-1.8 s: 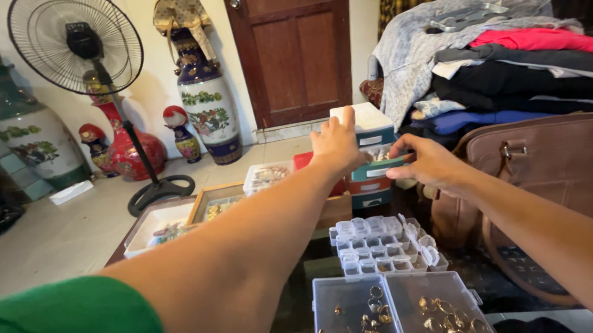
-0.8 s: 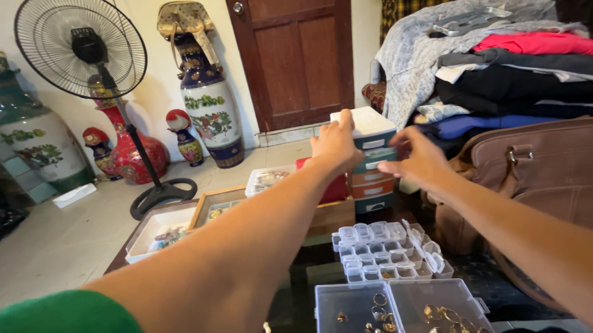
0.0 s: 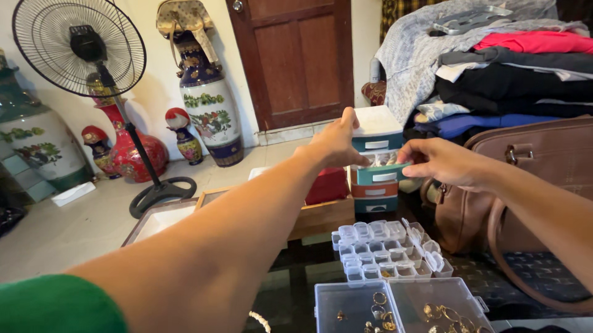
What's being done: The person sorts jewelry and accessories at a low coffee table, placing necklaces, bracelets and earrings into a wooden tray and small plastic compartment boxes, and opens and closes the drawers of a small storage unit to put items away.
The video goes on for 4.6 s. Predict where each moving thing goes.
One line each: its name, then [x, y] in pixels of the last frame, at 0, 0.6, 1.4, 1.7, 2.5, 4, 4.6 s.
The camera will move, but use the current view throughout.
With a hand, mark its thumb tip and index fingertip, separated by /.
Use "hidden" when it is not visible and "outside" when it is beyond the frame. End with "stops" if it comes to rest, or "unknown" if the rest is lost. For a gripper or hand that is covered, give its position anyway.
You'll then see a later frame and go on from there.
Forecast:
light teal plastic drawer: [383, 172] [382, 171] [365, 166] stops
white bead necklace: [260, 321] [260, 321] [260, 321] [260, 321] [260, 321] [375, 121] [392, 156]
white pearl bracelet: hidden hidden hidden hidden outside [236, 287] [293, 228]
left hand: [367, 167]/[352, 126] [368, 164]/[354, 127] [359, 158]/[350, 131] [353, 157]/[351, 131] [254, 251]/[255, 253] [217, 282]/[225, 279] [267, 194]/[267, 188]
right hand: [405, 174]/[400, 169] [408, 168]/[397, 160] [396, 157]/[416, 145] [385, 133]/[382, 144] [374, 212]/[377, 214] [375, 70]/[377, 75] [398, 130]/[397, 127]

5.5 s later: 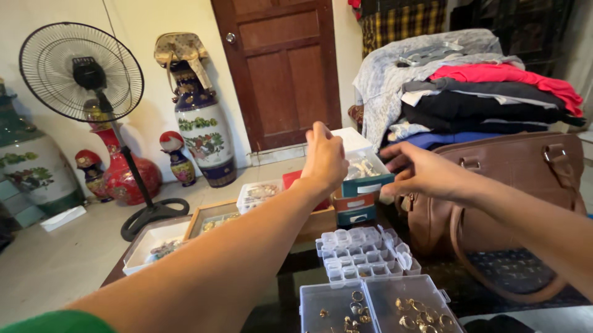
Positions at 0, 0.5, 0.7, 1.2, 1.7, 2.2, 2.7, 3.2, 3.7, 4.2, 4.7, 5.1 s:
dark teal plastic drawer: [367, 179] [361, 178] [361, 176] [356, 168] [359, 167] [359, 171] [354, 160] [350, 163] [356, 167] stops
white bead necklace: [365, 168] [362, 172] [359, 170] [354, 163] [360, 164] [357, 166] hidden hidden hidden hidden hidden hidden
clear hinged jewelry case: [372, 310] [372, 310] [372, 310] [372, 310] [372, 310] [372, 310] [372, 310] [372, 310] [372, 310] [372, 310] outside outside
left hand: [342, 163]/[338, 156] [332, 141]/[336, 153] [350, 148]/[342, 158] [353, 187]/[329, 155] [360, 188]/[327, 152] [353, 191]/[330, 155] [350, 178]/[331, 156] [336, 184]/[323, 158] [282, 212]/[233, 178] [286, 212]/[257, 175] [304, 326]/[288, 328] [224, 331]/[218, 332]
right hand: [385, 190]/[385, 156] [374, 195]/[377, 148] [376, 193]/[367, 148] [371, 181]/[365, 146] [373, 185]/[378, 176] [373, 179]/[371, 169] [364, 155]/[368, 149] [365, 155]/[370, 152] [411, 201]/[416, 190] [428, 242]/[432, 242] [440, 318]/[431, 295] [406, 273]/[404, 256]

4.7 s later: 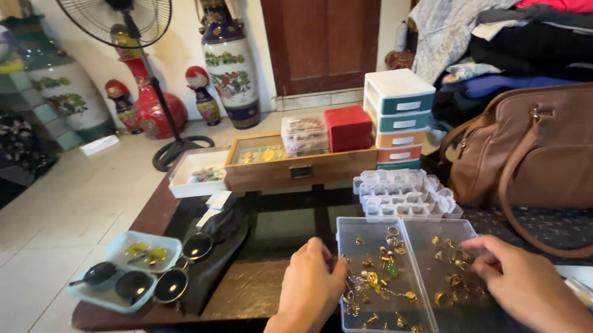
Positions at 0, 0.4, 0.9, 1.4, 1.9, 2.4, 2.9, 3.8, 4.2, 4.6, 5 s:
clear hinged jewelry case: [415, 275] [329, 276] [292, 280] stops
clear plastic compartment strip: [439, 193] [439, 193] [443, 201] [446, 210] [463, 189] [284, 320] [298, 293] [307, 306] [289, 290] [304, 270] [299, 267]
chunky gold ring: hidden hidden hidden hidden hidden [330, 257] [332, 252] [313, 286] [291, 271] hidden hidden
thin gold ring: hidden hidden [348, 302] [348, 302] [348, 302] [348, 302] [348, 302] [348, 302] [345, 296] [310, 284] [290, 268]
wide gold ring: [443, 300] [348, 300] [311, 303] stops
left hand: [343, 258]/[326, 259] [264, 255]/[258, 256] [238, 265]/[225, 246] outside/[297, 322] [331, 308]/[319, 313] [286, 296]/[305, 308] [309, 326]/[316, 300] [308, 320]/[310, 291] [302, 321]/[301, 286] [314, 299]/[310, 266] [305, 295]/[304, 264]
right hand: [480, 267]/[472, 246] [450, 222]/[448, 206] [446, 208]/[454, 202] [450, 225]/[455, 204] [493, 200]/[500, 177] [344, 280]/[338, 258] [342, 263]/[342, 260] [351, 275]/[354, 266] [358, 276]/[364, 265] [330, 258]/[328, 252] [319, 247]/[314, 237]

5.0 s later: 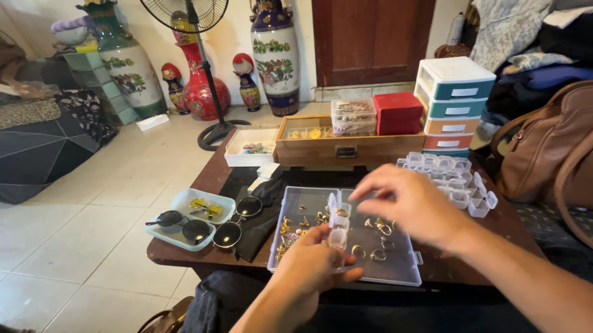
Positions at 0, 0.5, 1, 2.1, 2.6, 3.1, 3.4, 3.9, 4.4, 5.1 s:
clear plastic compartment strip: [339, 228] [329, 238] [343, 232] [316, 244] [324, 232] [330, 231] [330, 226] [331, 224] [327, 226] [340, 222]
thin gold ring: [342, 213] [332, 224] hidden hidden hidden hidden hidden hidden hidden hidden
gold ring: [378, 255] [372, 256] [349, 241] hidden hidden hidden hidden hidden hidden hidden
wide gold ring: [359, 252] [359, 252] hidden [350, 250] [326, 247] [332, 251] [331, 245] [332, 242] [333, 249] hidden
left hand: [343, 254]/[341, 229] [333, 270]/[333, 245] [338, 240]/[353, 238] [302, 225]/[323, 227] [313, 219]/[334, 221] [319, 222]/[343, 225] [313, 215]/[337, 209] [312, 216]/[336, 209] [307, 214]/[338, 211] [346, 239]/[356, 216]
right hand: [361, 209]/[356, 201] [377, 268]/[378, 250] [350, 246]/[349, 235] [355, 267]/[355, 252] [339, 253]/[335, 243] [333, 260]/[332, 250] [336, 263]/[334, 250] [335, 265]/[331, 247] [345, 260]/[338, 244] [351, 209]/[348, 214]

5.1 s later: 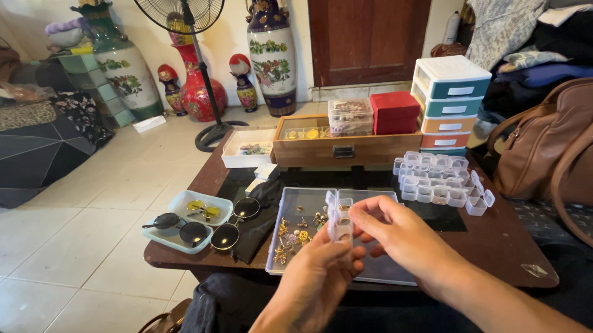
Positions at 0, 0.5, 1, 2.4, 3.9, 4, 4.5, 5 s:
clear plastic compartment strip: [341, 223] [344, 227] [353, 233] [370, 164] [356, 169] stops
clear plastic compartment strip: [476, 193] [476, 193] [476, 193] [479, 190] [317, 219] [324, 217] [339, 227] [351, 234]
left hand: [347, 240]/[358, 217] [345, 252]/[357, 223] [358, 271]/[346, 226] [350, 152]/[348, 156] [307, 228]/[309, 227] [312, 226]/[314, 226] [324, 220]/[333, 229] [333, 236]/[340, 235]
right hand: [353, 210]/[349, 215] [338, 225]/[352, 207] [361, 211]/[359, 216] [475, 186]/[516, 161] [386, 250]/[393, 239] [379, 251]/[392, 243] [359, 216]/[371, 216] [371, 219]/[367, 223]

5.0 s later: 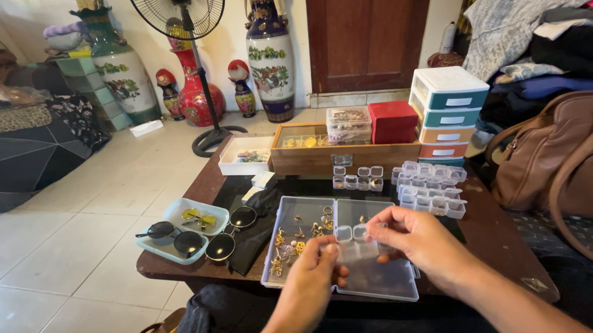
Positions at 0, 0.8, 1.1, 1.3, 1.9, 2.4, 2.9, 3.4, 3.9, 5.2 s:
clear plastic compartment strip: [352, 245] [327, 246] [332, 245] [343, 242] [337, 241] [319, 238] [321, 242] [339, 235] [328, 234] [327, 234]
gold ring: hidden [391, 239] [383, 226] [373, 231] [348, 244] hidden hidden hidden hidden hidden
gold ring: hidden hidden hidden hidden hidden [376, 239] [327, 243] hidden hidden hidden
left hand: [333, 246]/[340, 245] [294, 233]/[300, 248] [299, 232]/[306, 247] [308, 230]/[314, 246] [312, 230]/[316, 243] [278, 234]/[295, 240] [303, 229]/[317, 236] [297, 230]/[315, 237] [291, 228]/[309, 234] [319, 223]/[331, 228]
right hand: [372, 229]/[367, 233] [392, 243]/[397, 241] [391, 234]/[394, 230] [381, 242]/[383, 238] [359, 247]/[356, 237] [381, 248]/[384, 238] [338, 255]/[343, 247] [370, 224]/[368, 219] [392, 235]/[396, 229] [346, 239]/[346, 230]

